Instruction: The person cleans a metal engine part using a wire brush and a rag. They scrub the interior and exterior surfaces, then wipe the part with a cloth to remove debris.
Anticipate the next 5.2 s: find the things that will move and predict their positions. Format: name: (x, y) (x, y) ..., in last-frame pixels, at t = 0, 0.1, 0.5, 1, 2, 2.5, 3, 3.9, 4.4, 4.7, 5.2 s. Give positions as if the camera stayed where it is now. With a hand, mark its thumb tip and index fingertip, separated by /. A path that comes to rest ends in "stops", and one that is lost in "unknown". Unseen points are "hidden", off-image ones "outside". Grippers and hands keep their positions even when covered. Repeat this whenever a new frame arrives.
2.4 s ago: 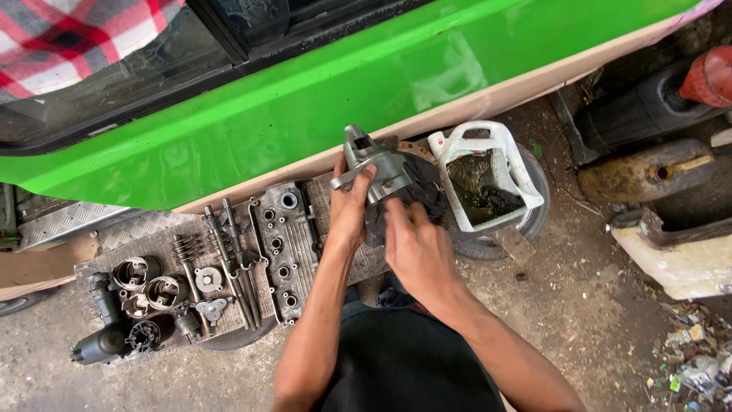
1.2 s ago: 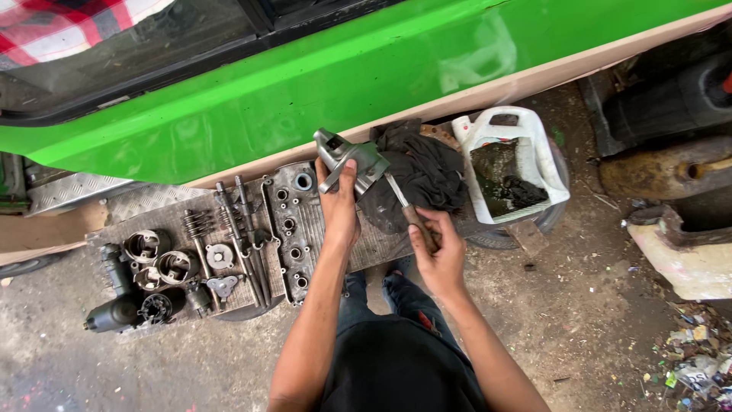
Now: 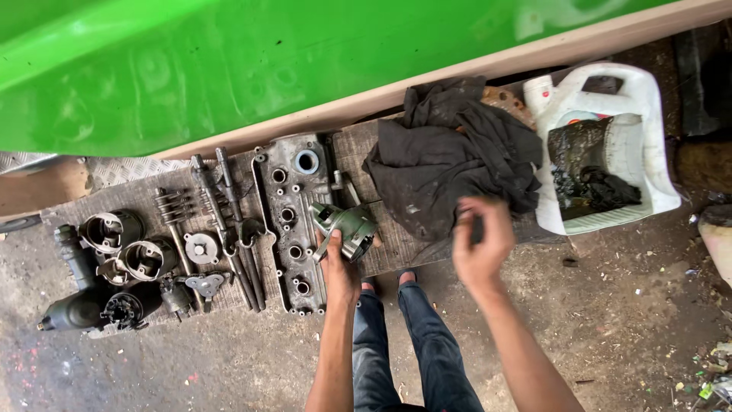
grey metal starter housing: (344, 228) (346, 228) (365, 237) (385, 235) (441, 181) (461, 172) (454, 140) (441, 163) (441, 175) (449, 177) (444, 172)
dark grey rag: (448, 160) (448, 160) (441, 182) (434, 178) (459, 189) (465, 182) (420, 189) (420, 209) (412, 221) (414, 218) (417, 230)
left hand: (335, 234)/(326, 218) (336, 234)/(327, 217) (352, 244)/(348, 219) (368, 240)/(375, 216) (401, 163)/(426, 150) (434, 136)/(458, 132) (462, 118)/(425, 111) (447, 168)/(429, 139) (466, 184)/(413, 149) (472, 197)/(400, 145) (460, 177)/(425, 143)
right hand: (468, 211)/(465, 199) (493, 194)/(505, 177) (501, 212)/(506, 209) (501, 200)/(483, 197) (549, 207)/(540, 196) (613, 230)/(585, 199) (507, 204)/(493, 168) (456, 267)/(440, 200) (443, 234)/(435, 195) (447, 244)/(436, 211) (457, 225)/(452, 224)

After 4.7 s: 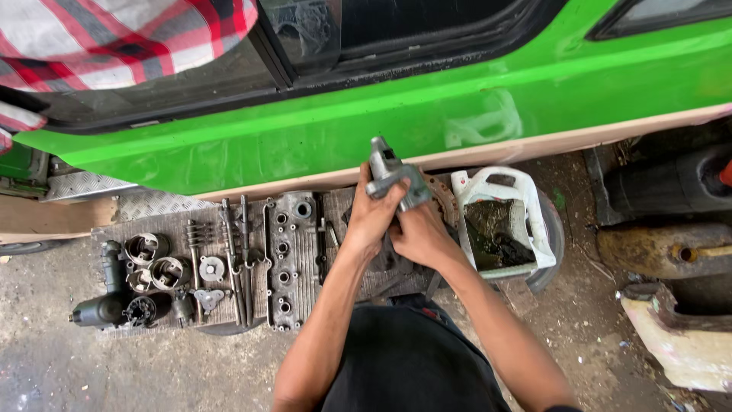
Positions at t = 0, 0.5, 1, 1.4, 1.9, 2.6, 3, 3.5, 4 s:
grey metal starter housing: (396, 177) (392, 173) (389, 177) (383, 183) (402, 176) (364, 173) (380, 196) (397, 195) (363, 181)
dark grey rag: (389, 254) (391, 265) (397, 238) (416, 242) (409, 258) (410, 224) (431, 223) (410, 246) (424, 220)
left hand: (406, 184)/(367, 160) (399, 171)/(381, 157) (392, 179)/(373, 160) (390, 183)/(375, 172) (407, 178)/(379, 161) (338, 151)/(361, 150) (339, 170)/(379, 169) (365, 179)/(387, 177) (336, 169)/(364, 161)
right hand: (397, 230)/(390, 207) (405, 219)/(403, 220) (397, 243)/(383, 207) (386, 232)/(376, 201) (390, 234)/(387, 201) (441, 241)/(430, 205) (462, 227)/(454, 203) (432, 192)/(432, 185) (455, 207)/(448, 222)

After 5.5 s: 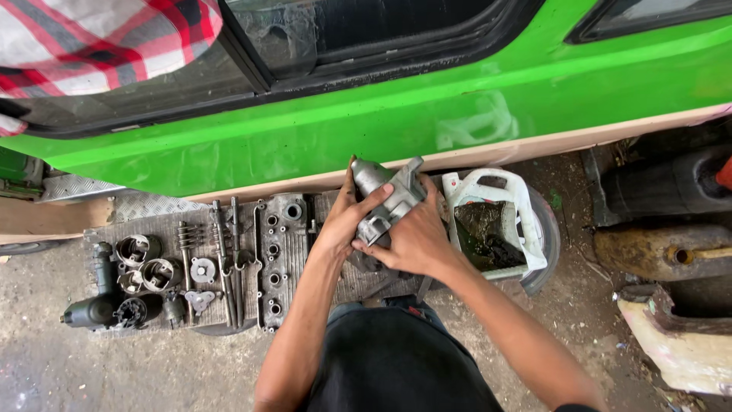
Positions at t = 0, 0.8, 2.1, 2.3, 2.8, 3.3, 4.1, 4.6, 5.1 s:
grey metal starter housing: (388, 197) (401, 217) (369, 235) (370, 237) (362, 229) (372, 238) (380, 218) (362, 209) (370, 206)
dark grey rag: (383, 254) (381, 259) (407, 213) (410, 218) (414, 224) (378, 189) (404, 240) (391, 229) (419, 208)
left hand: (387, 193)/(357, 164) (401, 231)/(380, 150) (345, 240)/(366, 195) (346, 238)/(371, 198) (328, 224)/(362, 194) (356, 224)/(378, 204) (347, 207)/(345, 192) (368, 208)/(342, 179) (379, 206)/(341, 177)
right hand: (362, 251)/(373, 214) (415, 231)/(413, 199) (421, 236)/(414, 230) (419, 241)/(413, 234) (425, 263)/(422, 263) (389, 203)/(381, 188) (413, 199)/(408, 192) (394, 228)/(392, 209) (450, 169)/(443, 156)

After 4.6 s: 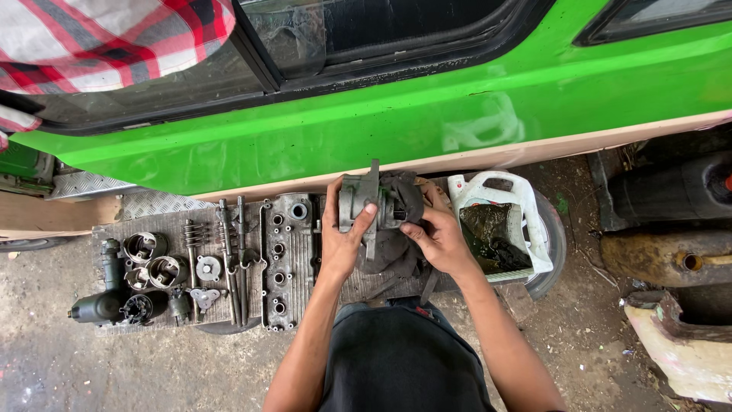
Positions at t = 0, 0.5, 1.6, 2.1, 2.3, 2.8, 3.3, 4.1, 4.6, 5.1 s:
grey metal starter housing: (369, 208) (378, 205) (370, 193) (429, 146) (458, 113) (506, 118) (516, 119) (465, 122) (454, 148) (480, 148)
dark grey rag: (398, 229) (426, 209) (396, 231) (402, 221) (421, 211) (418, 205) (422, 207) (419, 218) stops
left hand: (375, 207)/(350, 177) (387, 205)/(349, 175) (387, 205)/(348, 148) (383, 203)/(408, 184) (424, 229)/(412, 213) (399, 222)/(405, 188) (380, 227)/(387, 200) (398, 253)/(422, 206) (400, 262)/(407, 248) (421, 241)/(412, 199)
right hand: (401, 228)/(399, 209) (459, 171)/(452, 157) (395, 198)/(384, 189) (458, 164)/(444, 149) (490, 140)/(478, 125) (526, 147)/(510, 129) (547, 145)/(528, 127) (486, 147)/(473, 133) (477, 175)/(469, 162) (499, 176)/(490, 157)

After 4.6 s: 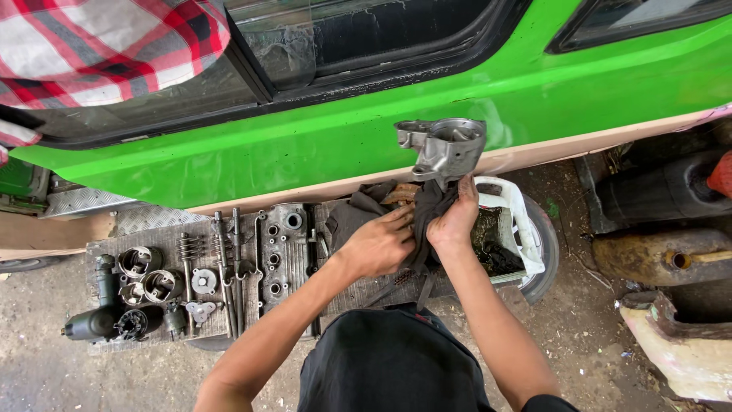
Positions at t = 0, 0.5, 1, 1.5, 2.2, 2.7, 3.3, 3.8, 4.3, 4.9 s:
grey metal starter housing: (444, 150) (468, 149) (435, 158) (402, 192) (373, 199) (365, 184) (339, 190) (346, 185) (371, 187) (355, 185)
dark grey rag: (409, 217) (411, 222) (400, 244) (400, 257) (378, 252) (379, 220) (355, 234) (398, 237) (397, 239) (385, 261)
left hand: (397, 261)/(403, 247) (416, 240)/(406, 200) (402, 228)/(391, 208) (423, 230)/(385, 161) (400, 237)/(359, 167) (388, 227)/(341, 159) (360, 209)/(315, 169) (348, 221)/(303, 164) (401, 234)/(332, 162) (385, 213)/(322, 160)
right hand: (467, 175)/(458, 163) (487, 174)/(477, 157) (472, 170)/(458, 158) (441, 160)/(439, 181) (395, 194)/(382, 151) (384, 244)/(385, 181) (356, 246)/(351, 214) (410, 247)/(427, 214) (393, 262)/(411, 216) (392, 223)/(403, 218)

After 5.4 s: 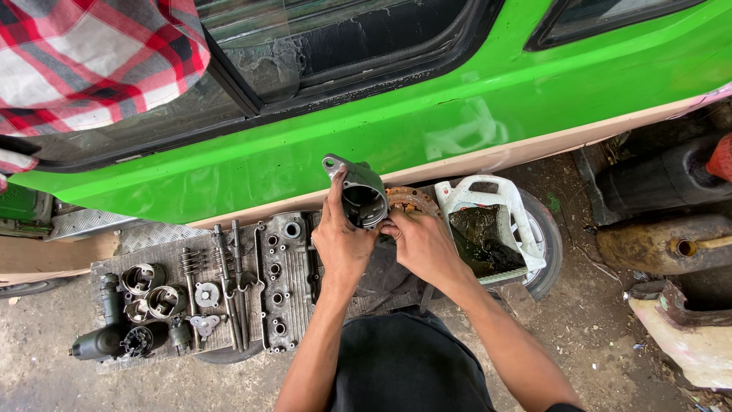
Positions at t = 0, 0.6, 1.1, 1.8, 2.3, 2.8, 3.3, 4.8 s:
grey metal starter housing: (359, 192) (352, 199) (359, 197) (357, 197) (360, 202) (373, 210) (370, 210) (361, 213)
dark grey rag: (384, 269) (407, 228) (388, 257) (390, 253) (379, 267) (424, 223) (383, 224) (396, 249)
left hand: (381, 217)/(336, 167) (338, 238)/(329, 173) (393, 224)/(331, 175) (387, 221)/(325, 171) (385, 228)/(331, 170) (379, 248)/(340, 171) (386, 254)/(346, 177) (380, 260)/(323, 186)
right hand: (394, 227)/(393, 222) (442, 221)/(443, 185) (388, 237)/(395, 230) (385, 230)/(401, 199) (391, 239)/(391, 225) (460, 216)/(462, 190) (379, 269)/(383, 223) (396, 292)/(402, 247)

